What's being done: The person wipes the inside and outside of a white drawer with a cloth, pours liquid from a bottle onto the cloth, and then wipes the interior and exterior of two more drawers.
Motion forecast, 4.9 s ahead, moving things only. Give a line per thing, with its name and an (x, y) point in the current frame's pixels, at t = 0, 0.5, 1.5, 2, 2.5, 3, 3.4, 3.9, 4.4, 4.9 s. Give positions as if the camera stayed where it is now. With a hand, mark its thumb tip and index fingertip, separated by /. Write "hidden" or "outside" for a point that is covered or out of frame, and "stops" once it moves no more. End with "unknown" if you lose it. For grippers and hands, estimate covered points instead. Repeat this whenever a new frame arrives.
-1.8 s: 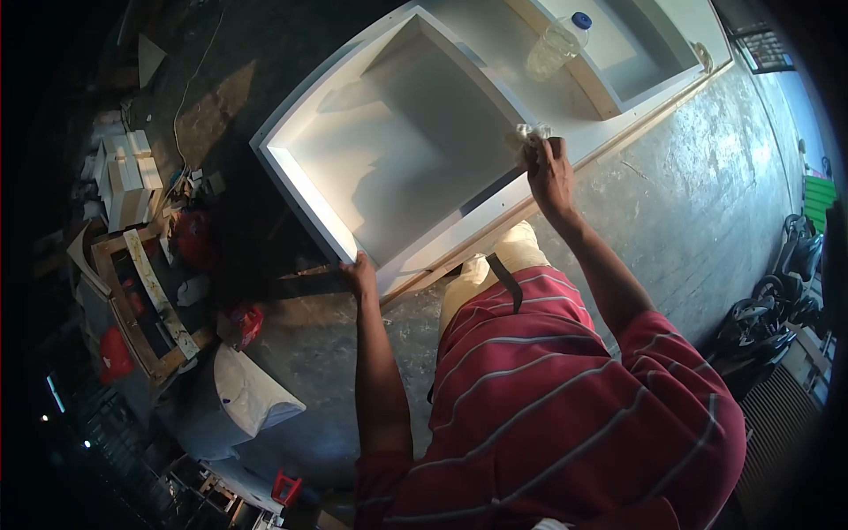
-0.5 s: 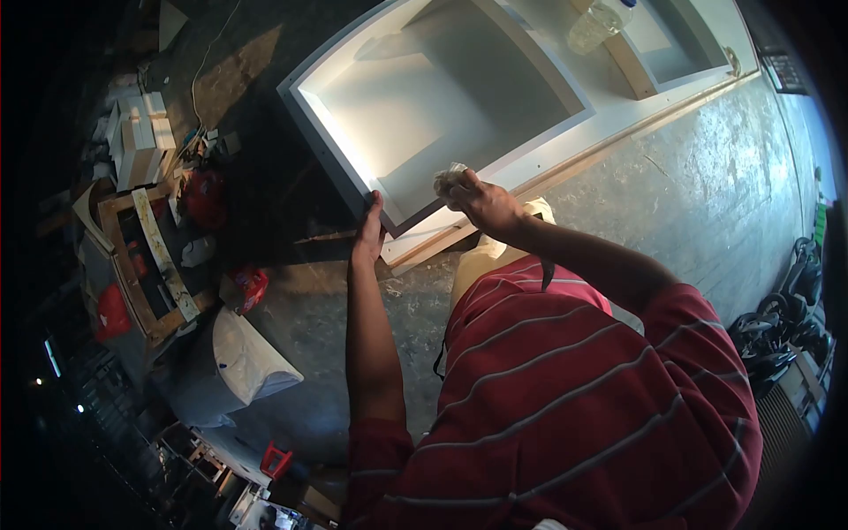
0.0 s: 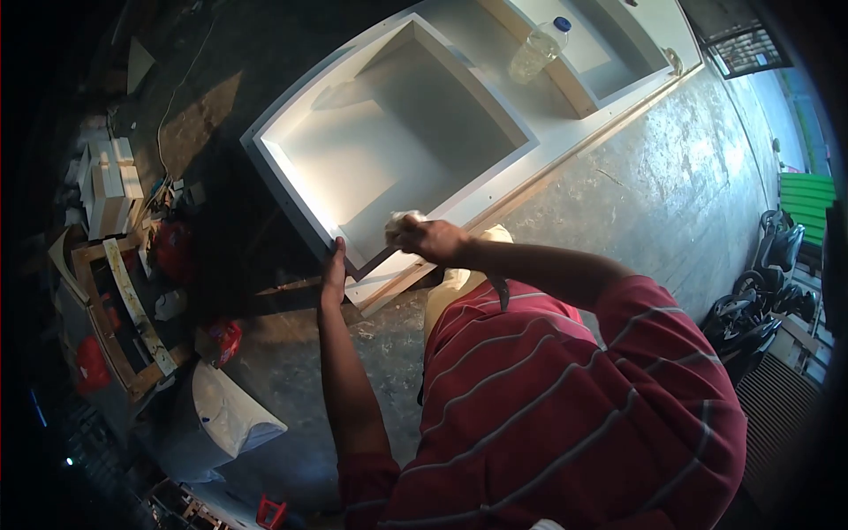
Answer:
white wooden drawer: (391, 139) (388, 136) (384, 148) (385, 149) (383, 150) (376, 139) (374, 146) (371, 137) stops
white cloth rag: (401, 228) (511, 113) (297, 96) (305, 140) (345, 105) (352, 228) (386, 228) (409, 213) (351, 100) (297, 160)
left hand: (337, 233)/(347, 235) (349, 237)/(336, 245) (350, 245)/(340, 250) (352, 246)/(341, 250) (353, 248)/(339, 252) (330, 235)/(311, 228) stops
right hand: (413, 246)/(393, 238) (507, 118)/(509, 103) (283, 110)/(289, 95) (311, 134)/(300, 125) (350, 95)/(341, 88) (351, 228)/(346, 219) (391, 221)/(383, 218) (396, 198)/(394, 198) (368, 117)/(362, 105) (291, 146)/(284, 145)

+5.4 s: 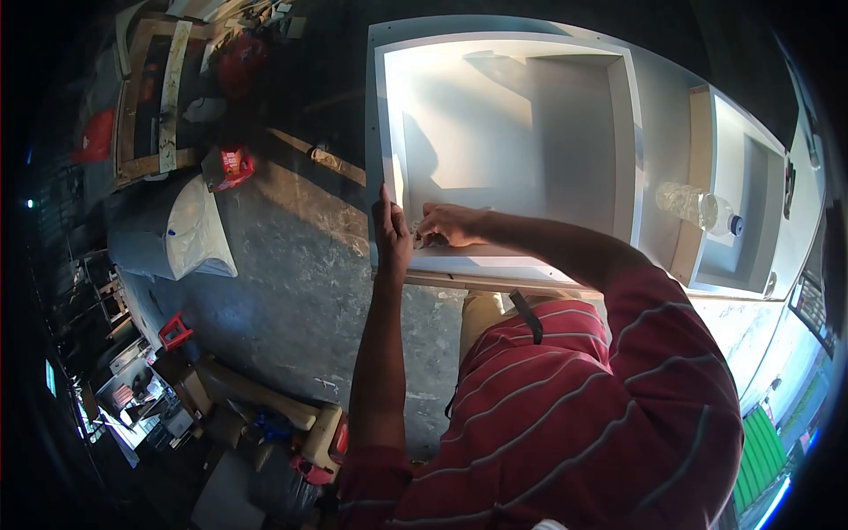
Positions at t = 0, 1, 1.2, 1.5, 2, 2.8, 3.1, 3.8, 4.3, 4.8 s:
white cloth rag: (427, 236) (419, 247) (517, 240) (459, 248) (590, 247) (440, 253) (537, 250) (566, 254) (642, 263) (625, 62)
right hand: (436, 233)/(430, 237) (424, 241)/(409, 240) (512, 245)/(514, 250) (459, 258)/(462, 250) (586, 255)/(591, 246) (430, 273)/(419, 256) (536, 262)/(539, 247) (559, 266)/(566, 255) (633, 265)/(648, 257) (614, 65)/(620, 50)

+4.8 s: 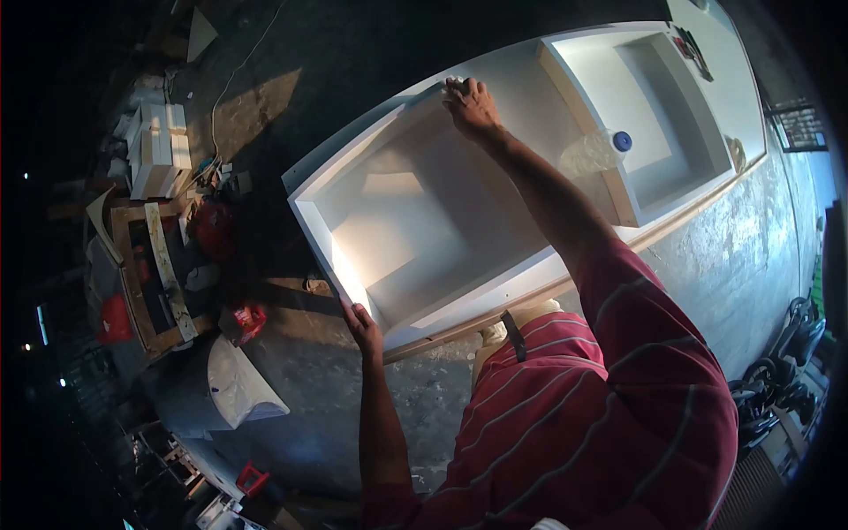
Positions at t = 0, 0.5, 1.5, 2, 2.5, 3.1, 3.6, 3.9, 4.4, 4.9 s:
white wooden drawer: (417, 212) (415, 219) (413, 220) (404, 231) (408, 218) (415, 210) stops
white cloth rag: (454, 87) (300, 176) (349, 258) (357, 224) (386, 152) (423, 115) (396, 192) (418, 223) (453, 228) (402, 274)
right hand: (447, 98)/(446, 81) (295, 191)/(299, 186) (366, 269)/(363, 264) (387, 240)/(376, 223) (383, 172)/(386, 148) (429, 127)/(426, 115) (415, 211)/(407, 186) (451, 240)/(439, 223) (460, 251)/(462, 250) (429, 282)/(427, 277)

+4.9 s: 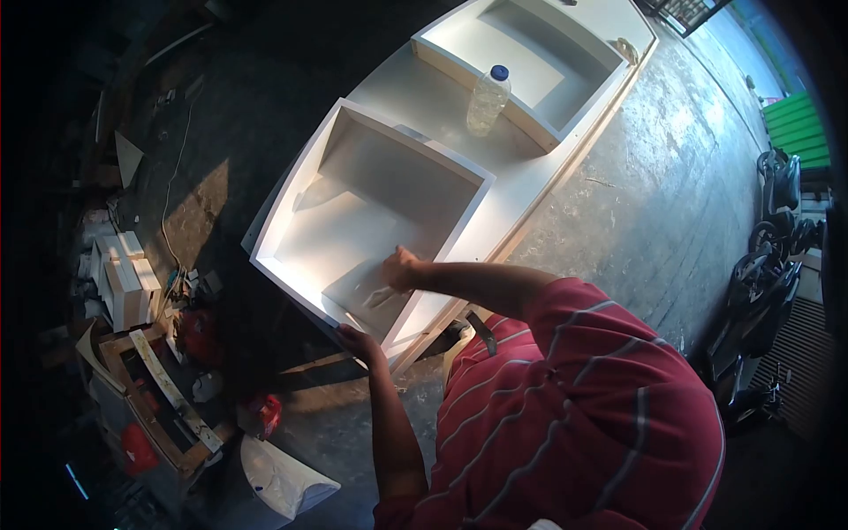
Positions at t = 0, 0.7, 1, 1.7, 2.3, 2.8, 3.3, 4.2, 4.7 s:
white cloth rag: (376, 286) (372, 317) (433, 217) (371, 181) (434, 259) (337, 211) (362, 181) (357, 216) (363, 157)
right hand: (403, 283)/(400, 280) (387, 326)/(392, 315) (444, 214)/(441, 214) (361, 166)/(348, 148) (448, 242)/(446, 238) (335, 240)/(321, 230) (358, 204)/(339, 193) (355, 239)/(349, 230) (351, 166)/(350, 145)

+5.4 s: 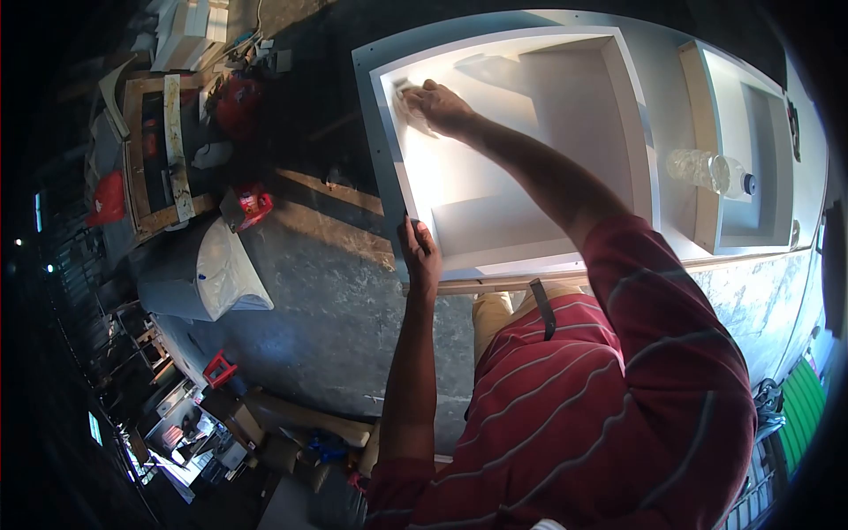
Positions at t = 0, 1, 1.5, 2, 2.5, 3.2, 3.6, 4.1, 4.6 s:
white wooden drawer: (514, 152) (521, 153) (532, 151) (551, 138) (527, 159) (534, 150) (517, 166) (524, 161) (532, 150)
white cloth rag: (412, 106) (637, 252) (628, 379) (712, 356) (717, 19) (396, 227) (733, 48) (407, 209) (489, 364)
left hand: (422, 220)/(407, 211) (450, 233)/(428, 211) (504, 259)/(492, 247) (472, 254)/(454, 218) (397, 310)/(338, 239) (376, 326)/(287, 233) (377, 339)/(265, 268) (339, 318)/(250, 244) (308, 352)/(223, 270)
right hand: (413, 99)/(407, 99) (659, 245)/(647, 230) (643, 386)/(645, 371) (723, 361)/(735, 342) (682, 38)/outside (461, 302)/(412, 265) (732, 18)/outside (522, 186)/(497, 135) (572, 390)/(598, 302)

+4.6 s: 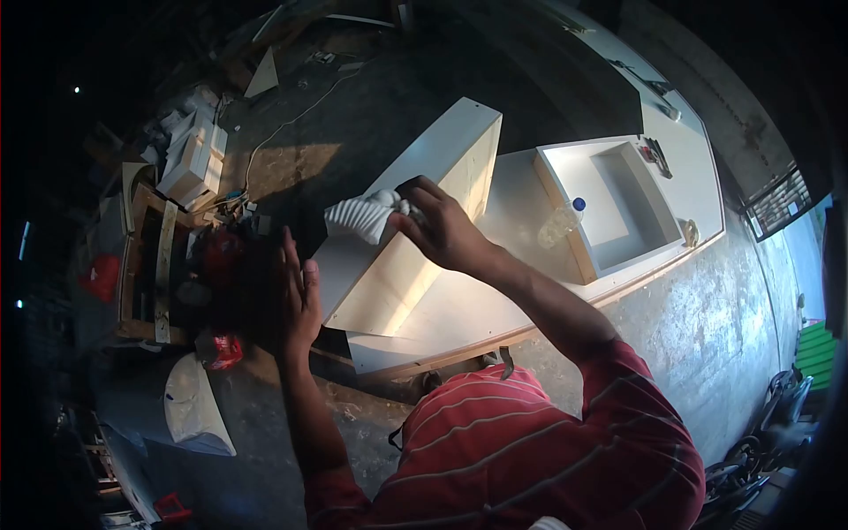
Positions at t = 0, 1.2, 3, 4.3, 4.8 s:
white wooden drawer: (411, 225) (411, 225) (395, 246) (403, 235) (399, 239)
white cloth rag: (371, 213) (525, 175) (373, 193) (451, 118) (463, 111)
left hand: (310, 258)/(285, 227) (495, 216)/(518, 198) (366, 304)/(308, 276) (359, 311)/(317, 289) (360, 308)/(318, 284)
right hand: (394, 214)/(397, 199) (539, 171)/(531, 153) (376, 214)/(367, 200) (436, 145)/(425, 133) (446, 135)/(434, 125)

